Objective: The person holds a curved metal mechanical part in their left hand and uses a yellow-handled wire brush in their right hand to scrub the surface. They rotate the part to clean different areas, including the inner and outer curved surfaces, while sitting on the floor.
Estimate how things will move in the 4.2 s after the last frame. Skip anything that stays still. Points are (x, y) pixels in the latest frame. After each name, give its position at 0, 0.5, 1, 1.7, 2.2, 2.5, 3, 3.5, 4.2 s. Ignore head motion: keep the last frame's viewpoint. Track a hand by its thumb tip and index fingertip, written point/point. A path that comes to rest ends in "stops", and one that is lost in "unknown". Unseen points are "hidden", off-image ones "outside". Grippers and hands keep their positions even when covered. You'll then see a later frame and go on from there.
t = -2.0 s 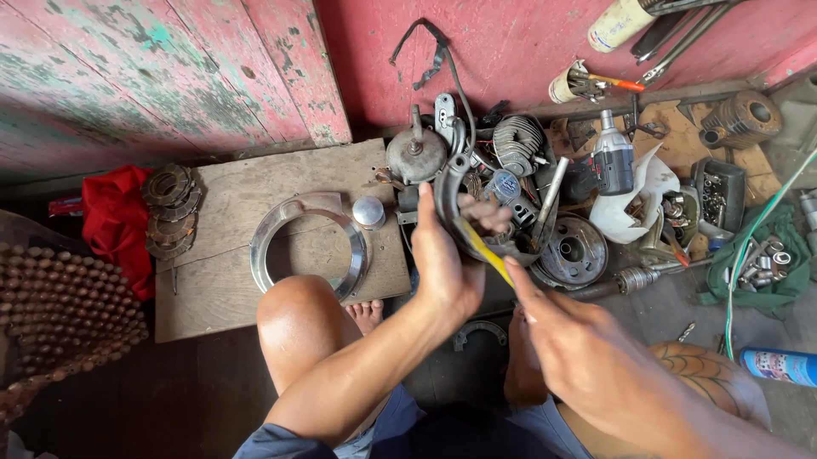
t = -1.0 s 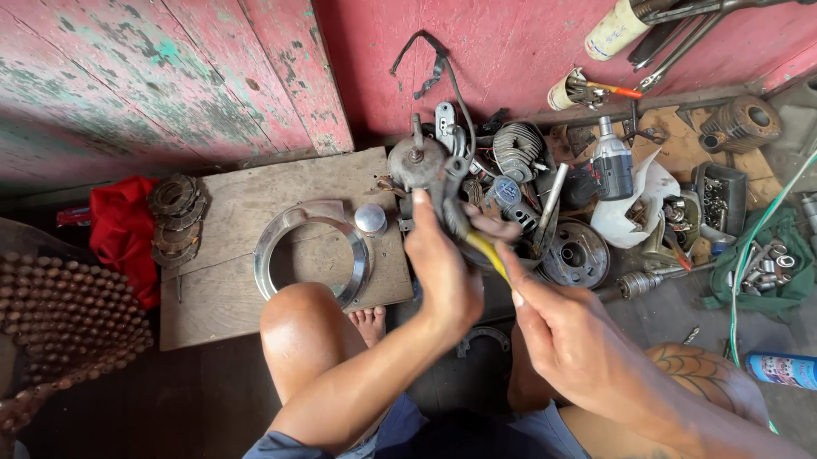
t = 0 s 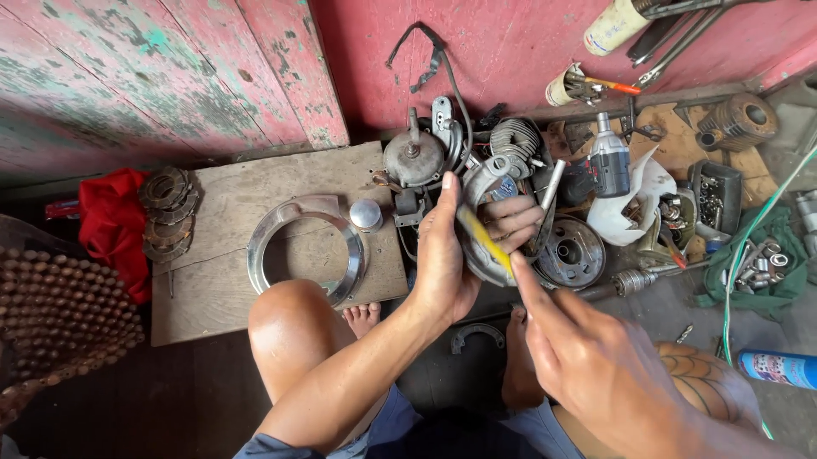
curved gray metal brake shoe: (467, 229) (473, 245) (480, 291) (489, 286) (460, 227) (457, 228) (450, 227) (459, 226) (452, 232)
yellow-handled wire brush: (497, 251) (514, 274) (533, 310) (576, 297) (518, 272) (533, 270) (559, 279) (519, 273) (509, 262)
left hand: (447, 177)/(504, 194) (481, 189)/(524, 214) (521, 260)/(537, 286) (536, 258)/(549, 281) (432, 188)/(486, 175) (435, 178)/(487, 172) (418, 171)/(477, 172) (432, 187)/(486, 171) (424, 203)/(468, 172)
right hand: (536, 326)/(515, 262) (567, 327)/(529, 282) (568, 331)/(537, 305) (595, 317)/(575, 283) (539, 303)/(548, 319) (560, 297)/(574, 318) (583, 306)/(585, 308) (537, 299)/(554, 322) (521, 284)/(537, 310)

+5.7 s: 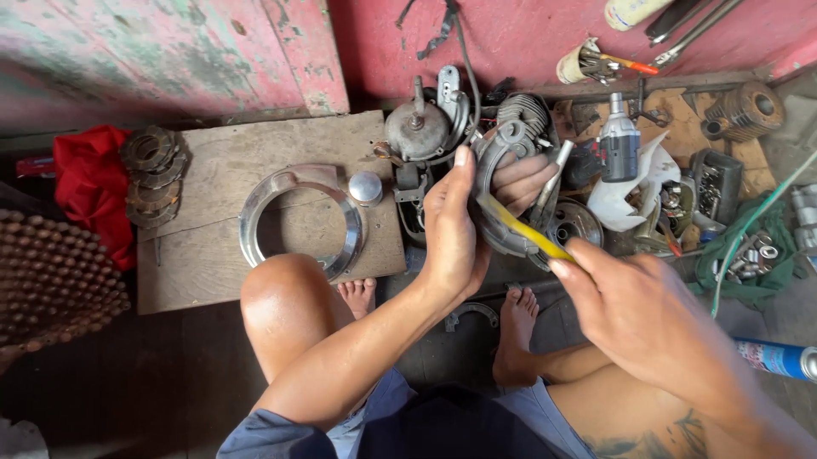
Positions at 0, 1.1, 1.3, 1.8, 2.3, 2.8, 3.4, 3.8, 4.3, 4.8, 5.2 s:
curved gray metal brake shoe: (483, 204) (462, 201) (493, 208) (474, 194) (466, 190) (473, 191) (489, 189) (465, 197) (497, 201) (466, 209) (504, 230)
yellow-handled wire brush: (539, 240) (541, 258) (541, 243) (533, 257) (533, 251) (523, 256) (519, 234) (531, 259) (526, 239) (552, 261) (620, 171)
left hand: (463, 150)/(517, 160) (432, 169)/(474, 133) (463, 176)/(508, 142) (448, 160)/(487, 132) (434, 158)/(486, 160) (445, 183)/(478, 150) (474, 202)/(483, 218) (454, 143)/(488, 130) (477, 197)/(495, 219) (440, 148)/(492, 157) (497, 181)/(562, 219)
right hand: (559, 272)/(568, 275) (558, 294)/(576, 307) (551, 276)/(568, 276) (549, 295)/(572, 290) (554, 291)/(564, 280) (524, 281)/(552, 315) (516, 253)/(531, 309) (549, 291)/(561, 269) (521, 256)/(543, 306) (565, 295)/(583, 291) (579, 227)/(587, 159)

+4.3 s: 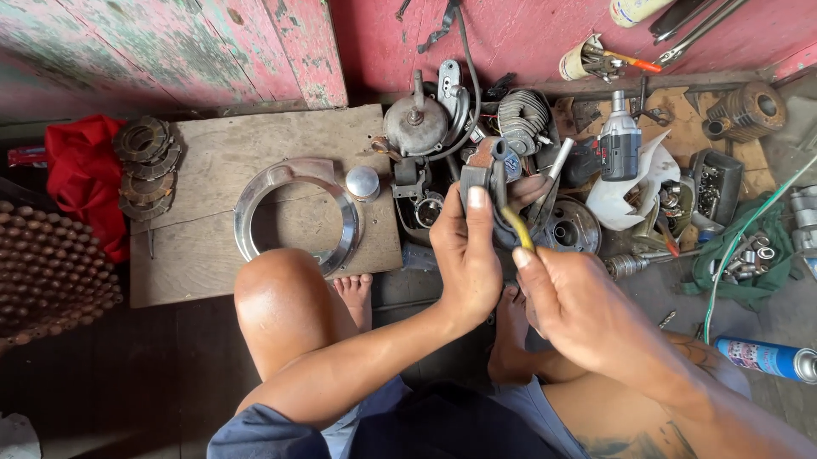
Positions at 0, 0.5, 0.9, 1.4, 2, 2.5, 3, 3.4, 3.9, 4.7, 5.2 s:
curved gray metal brake shoe: (494, 198) (463, 205) (501, 228) (547, 208) (499, 190) (513, 208) (502, 201) stops
yellow-handled wire brush: (523, 237) (549, 259) (621, 168) (655, 164) (579, 230) (558, 280) (580, 242) (574, 246) (565, 268) (566, 273) (582, 258)
left hand: (474, 194)/(492, 217) (436, 143)/(490, 153) (495, 177)/(561, 217) (585, 283)/(565, 226) (532, 266)/(513, 235) (519, 277)/(521, 225) (521, 272)/(516, 233) (519, 268)/(513, 229) (522, 273)/(513, 241) (525, 277)/(523, 231) (522, 280)/(525, 221)
right hand: (518, 254)/(539, 305) (562, 295)/(580, 291) (578, 226)/(587, 155) (602, 193)/(629, 161) (603, 248)/(606, 237) (575, 299)/(583, 300) (600, 258)/(612, 264) (592, 271)/(599, 273) (578, 288)/(590, 294) (579, 298)/(599, 323) (596, 276)/(621, 303)

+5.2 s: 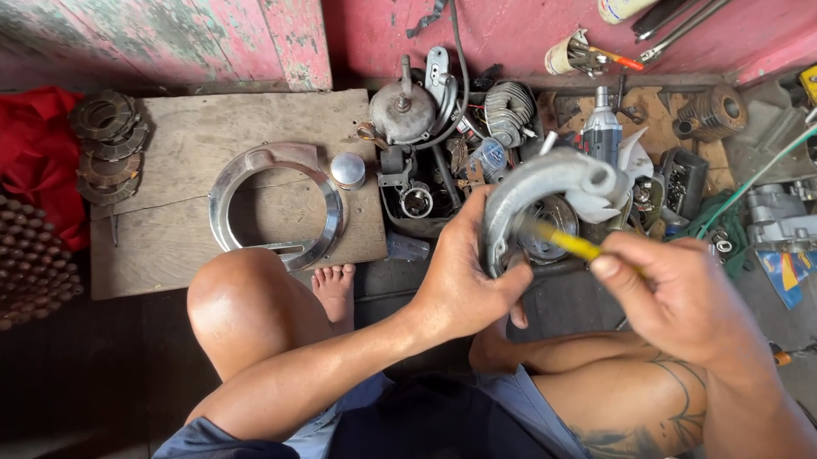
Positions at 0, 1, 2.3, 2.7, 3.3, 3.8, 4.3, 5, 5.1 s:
curved gray metal brake shoe: (512, 191) (495, 160) (519, 180) (506, 170) (503, 171) (490, 164) (490, 168) (499, 174) (497, 170)
yellow-handled wire brush: (581, 249) (537, 264) (619, 199) (603, 245) (588, 243) (593, 245) (593, 244) (586, 249) (594, 249)
left hand: (526, 269)/(530, 210) (517, 242)/(476, 161) (540, 233)/(540, 198) (534, 224)/(525, 197) (534, 228)/(524, 194) (529, 219)/(516, 200) (529, 220)/(514, 207) (538, 230)/(526, 198) (535, 225)/(523, 195)
right hand: (595, 266)/(617, 292) (547, 295)/(558, 300) (612, 253)/(629, 199) (623, 280)/(619, 248) (606, 280)/(602, 246) (611, 283)/(611, 256) (608, 285)/(614, 265) (601, 283)/(605, 259) (613, 287)/(610, 258)

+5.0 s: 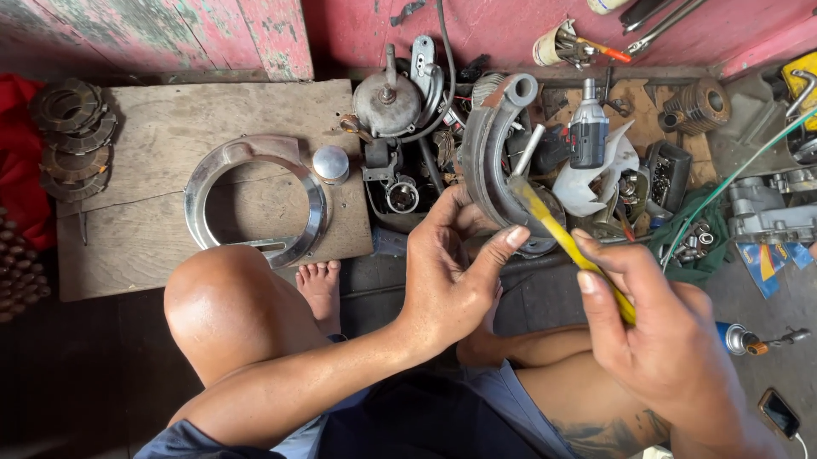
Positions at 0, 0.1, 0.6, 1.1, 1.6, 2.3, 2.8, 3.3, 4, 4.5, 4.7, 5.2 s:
curved gray metal brake shoe: (483, 172) (481, 168) (479, 168) (478, 166) (474, 161) (474, 156) (490, 172) (482, 164) (481, 158) stops
yellow-handled wire brush: (572, 249) (580, 248) (573, 246) (584, 244) (580, 245) (655, 208) (580, 244) (575, 243) (595, 239) (591, 236) (589, 238) (585, 240)
right hand: (587, 284)/(591, 259) (599, 288)/(596, 258) (590, 282)/(590, 257) (598, 283)/(600, 256) (598, 282)/(596, 258) (671, 244)/(676, 209) (595, 280)/(604, 250) (590, 280)/(599, 249) (607, 275)/(617, 251) (605, 270)/(612, 247) (603, 270)/(610, 248) (600, 273)/(605, 245)

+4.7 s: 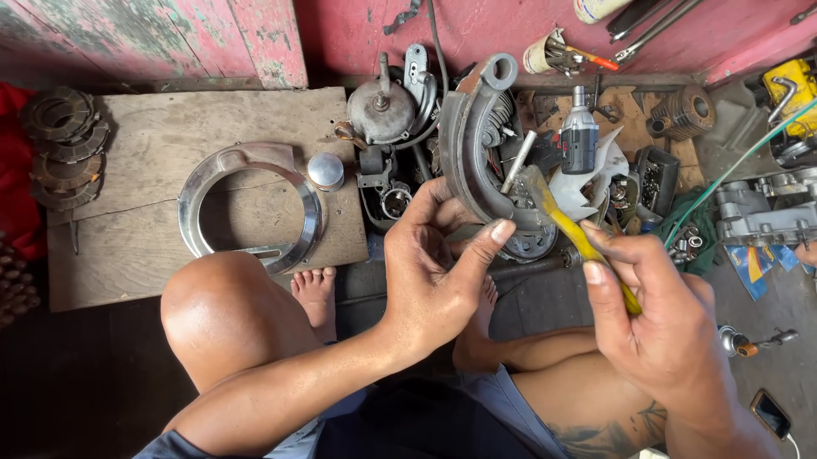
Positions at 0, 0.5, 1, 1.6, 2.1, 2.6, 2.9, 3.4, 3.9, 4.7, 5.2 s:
curved gray metal brake shoe: (465, 159) (471, 158) (473, 161) (461, 154) (476, 165) (471, 157) (478, 158) (477, 164) (471, 166) (459, 155) (449, 154)
yellow-handled wire brush: (580, 240) (576, 242) (561, 242) (571, 241) (573, 237) (563, 241) (567, 244) (561, 238) (554, 243) (547, 236) (595, 242)
left hand: (507, 225)/(488, 198) (512, 224)/(496, 191) (514, 225)/(499, 199) (504, 219)/(485, 196) (515, 225)/(500, 193) (514, 224)/(498, 193) (516, 223)/(502, 193) (517, 225)/(502, 196) (513, 227)/(498, 202) (503, 209)/(492, 189) (493, 210)/(483, 189)
right hand: (593, 271)/(600, 249) (591, 274)/(595, 246) (576, 278)/(581, 254) (588, 276)/(589, 253) (589, 271)/(588, 246) (576, 276)/(579, 254) (579, 281)/(585, 262) (574, 273)/(576, 249) (568, 278)/(571, 257) (562, 270)/(563, 246) (611, 280)/(622, 250)

